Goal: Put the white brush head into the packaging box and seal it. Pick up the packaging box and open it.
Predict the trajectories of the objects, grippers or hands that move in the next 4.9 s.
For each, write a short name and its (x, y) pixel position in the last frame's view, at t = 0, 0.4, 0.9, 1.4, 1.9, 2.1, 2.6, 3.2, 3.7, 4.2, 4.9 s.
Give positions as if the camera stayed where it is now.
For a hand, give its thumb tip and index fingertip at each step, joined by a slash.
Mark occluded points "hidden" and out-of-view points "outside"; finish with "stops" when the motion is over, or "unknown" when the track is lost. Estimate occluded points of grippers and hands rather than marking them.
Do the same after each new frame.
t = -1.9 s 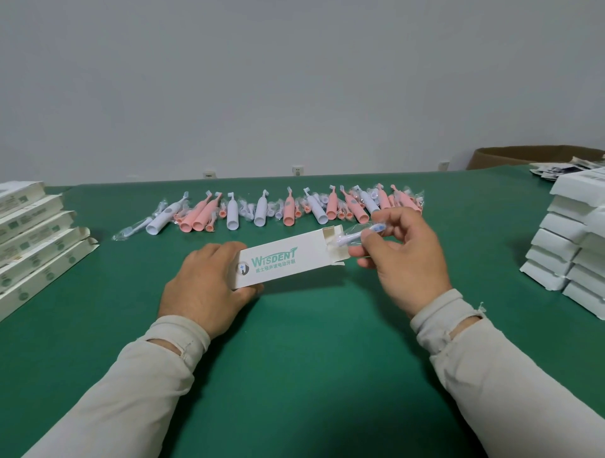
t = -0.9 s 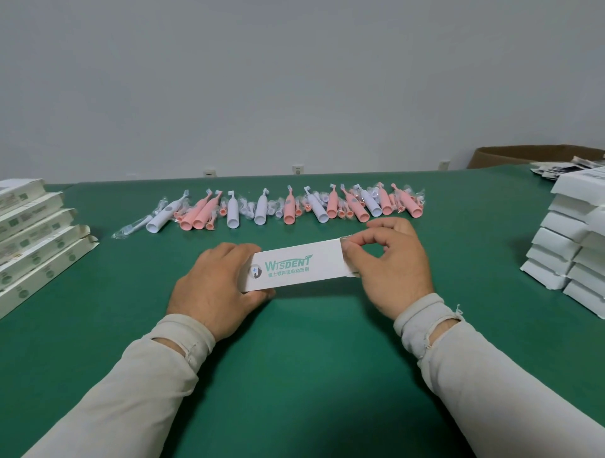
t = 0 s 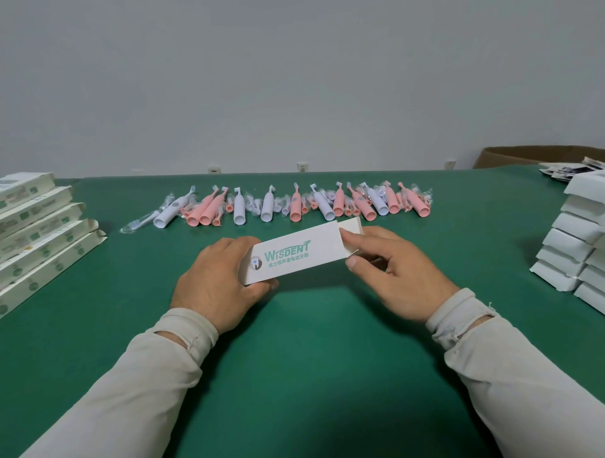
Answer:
white Wisdent packaging box: (295, 252) (296, 255) (295, 251) (296, 253) (355, 221) outside outside outside stops
white Wisdent packaging box: (23, 187) (23, 187) (23, 187) (23, 187) (23, 187) (23, 187) (23, 187) (23, 187) (23, 187) outside (338, 214)
left hand: (274, 278)/(261, 243) (273, 279)/(262, 245) (272, 275)/(260, 243) (280, 279)/(263, 237) (326, 280)/(311, 248) (539, 222)/(489, 192) outside (312, 257)/(299, 245) (166, 262)/(156, 246) outside (294, 223)/(308, 231)
right hand: (349, 258)/(336, 230) (349, 251)/(337, 236) (348, 239)/(351, 227) (342, 244)/(341, 240) (422, 223)/(417, 223) (419, 245)/(420, 256) unknown

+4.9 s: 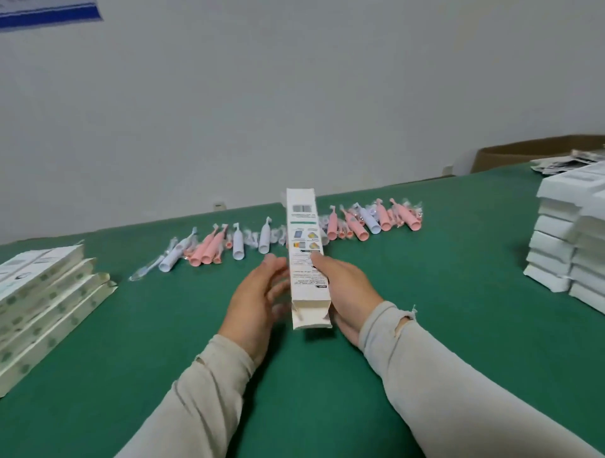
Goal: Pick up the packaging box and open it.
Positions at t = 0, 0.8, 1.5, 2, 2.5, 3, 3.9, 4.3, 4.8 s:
white Wisdent packaging box: (305, 253) (175, 280) (197, 279) (188, 283) (189, 284) (188, 282) (200, 274) (198, 265) (272, 273)
left hand: (280, 258)/(297, 262) (207, 252)/(238, 248) (218, 253)/(263, 259) (212, 257)/(243, 259) (212, 258)/(244, 258) (213, 255)/(249, 255) (231, 251)/(269, 268) (238, 251)/(268, 263) (259, 302)/(251, 274)
right hand: (312, 256)/(297, 264) (241, 316)/(256, 309) (253, 300)/(263, 306) (262, 298)/(255, 297) (262, 300)/(256, 301) (259, 306)/(256, 298) (266, 294)/(267, 295) (270, 290)/(274, 293) (339, 231)/(326, 244)

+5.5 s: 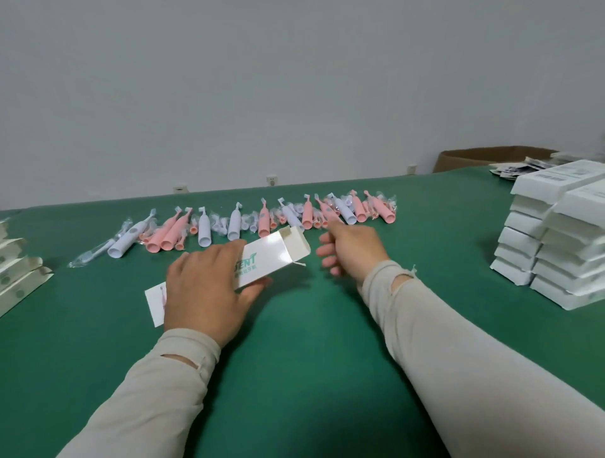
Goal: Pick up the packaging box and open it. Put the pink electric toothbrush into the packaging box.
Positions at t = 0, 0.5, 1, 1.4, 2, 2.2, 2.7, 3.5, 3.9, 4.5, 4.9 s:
white Wisdent packaging box: (232, 272) (223, 270) (230, 270) (230, 270) (198, 286) (203, 284) (213, 286) (213, 287) (210, 289) (224, 290) (252, 273)
pink electric toothbrush: (381, 208) (379, 206) (381, 203) (401, 210) (286, 293) (294, 288) (357, 230) (327, 250) (287, 268) (290, 279) (309, 267)
left hand: (266, 280)/(245, 253) (261, 275)/(240, 251) (272, 277)/(247, 257) (269, 274)/(246, 252) (241, 287)/(213, 262) (247, 287)/(214, 269) (255, 292)/(232, 266) (259, 295)/(235, 264) (258, 295)/(235, 263) (267, 302)/(245, 267) (249, 302)/(227, 266)
right hand: (330, 221)/(324, 243) (387, 200)/(378, 192) (381, 201)/(386, 210) (400, 213)/(404, 214) (286, 292)/(303, 282) (289, 288)/(319, 308) (334, 232)/(334, 236) (348, 233)/(346, 237) (325, 253)/(330, 242) (308, 260)/(307, 252) (326, 249)/(310, 256)

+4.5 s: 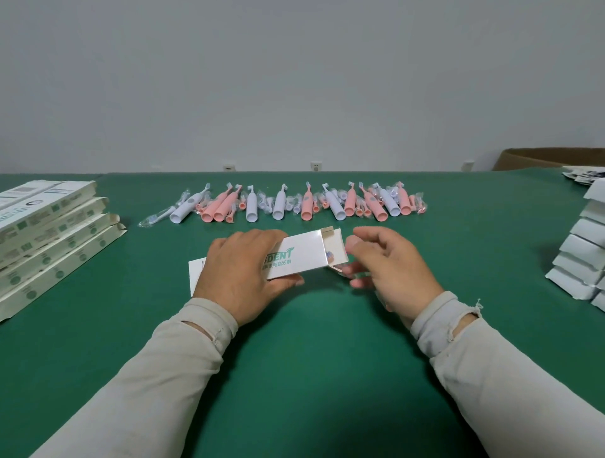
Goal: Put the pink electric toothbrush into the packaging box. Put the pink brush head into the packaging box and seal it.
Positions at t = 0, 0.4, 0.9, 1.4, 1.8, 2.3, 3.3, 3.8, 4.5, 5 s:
white Wisdent packaging box: (267, 260) (293, 248) (296, 246) (297, 246) (303, 248) (305, 249) (299, 244) (304, 249) (285, 228) (292, 234)
pink electric toothbrush: (330, 257) (348, 248) (346, 245) (351, 252) hidden hidden hidden hidden hidden hidden
wrapped pink brush head: (383, 296) (383, 296) (383, 296) (383, 296) (383, 296) (383, 296) (393, 219) (378, 227) hidden hidden
wrapped pink brush head: (344, 271) (344, 271) (344, 271) (344, 271) (344, 271) (344, 271) (344, 271) (344, 271) (344, 271) (364, 268)
left hand: (305, 276)/(287, 242) (288, 275)/(270, 239) (279, 268)/(265, 237) (279, 265)/(267, 232) (282, 266)/(269, 231) (281, 265)/(272, 227) (277, 263)/(263, 230) (285, 267)/(273, 233) (264, 254)/(244, 231) (272, 258)/(253, 235)
right hand: (348, 242)/(347, 235) (366, 234)/(350, 239) (348, 248)/(343, 242) (350, 254)/(340, 248) (353, 253)/(349, 258) (352, 250)/(339, 250) (393, 209)/(401, 203) (371, 226)/(387, 225) (367, 240)/(364, 238) (366, 280)/(351, 250)

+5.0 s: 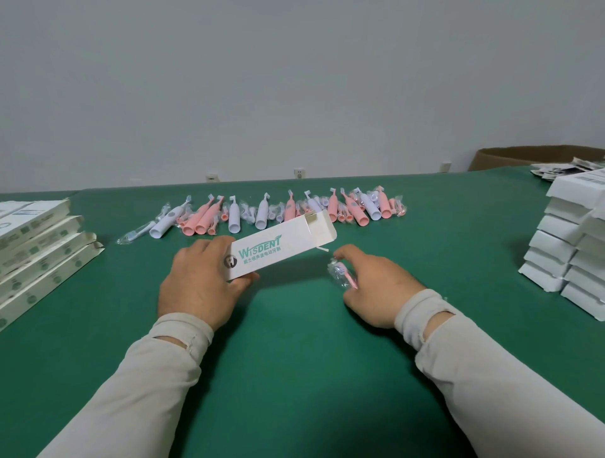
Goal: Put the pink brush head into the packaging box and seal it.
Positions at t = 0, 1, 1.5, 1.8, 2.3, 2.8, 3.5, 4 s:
white Wisdent packaging box: (274, 244) (291, 261) (291, 261) (294, 265) (291, 259) (291, 258) (293, 254) (306, 252)
wrapped pink brush head: (343, 275) (354, 241) (336, 245) hidden hidden hidden hidden hidden
left hand: (255, 269)/(235, 247) (273, 283)/(259, 248) (272, 283)/(256, 248) (273, 285)/(259, 251) (270, 283)/(255, 250) (273, 282)/(257, 249) (271, 278)/(255, 245) (283, 290)/(279, 247)
right hand: (349, 286)/(334, 257) (347, 239)/(364, 232) (351, 237)/(343, 225) (340, 243)/(350, 244) (347, 265)/(334, 213) (335, 249)/(326, 230) (337, 239)/(338, 244) (370, 231)/(360, 234)

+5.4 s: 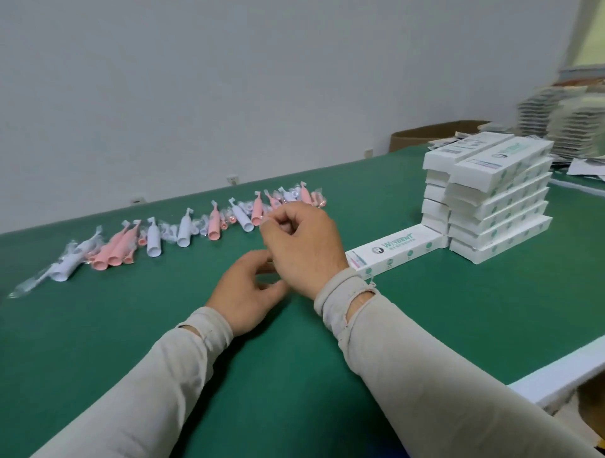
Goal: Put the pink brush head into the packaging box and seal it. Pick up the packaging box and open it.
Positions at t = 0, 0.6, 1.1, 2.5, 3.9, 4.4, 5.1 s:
white Wisdent packaging box: outside outside outside (144, 267) (123, 275) (126, 284) (136, 263)
left hand: (287, 286)/(288, 267) (81, 303)/(75, 290) outside (121, 252)/(157, 252) (124, 250)/(125, 242) (112, 255)/(128, 253) (139, 248)/(146, 248)
right hand: (266, 222)/(266, 235) (184, 301)/(181, 307) (179, 299)/(175, 307) (167, 272)/(156, 313) (149, 304)/(166, 302) (155, 300)/(155, 297) (172, 293)/(169, 282)

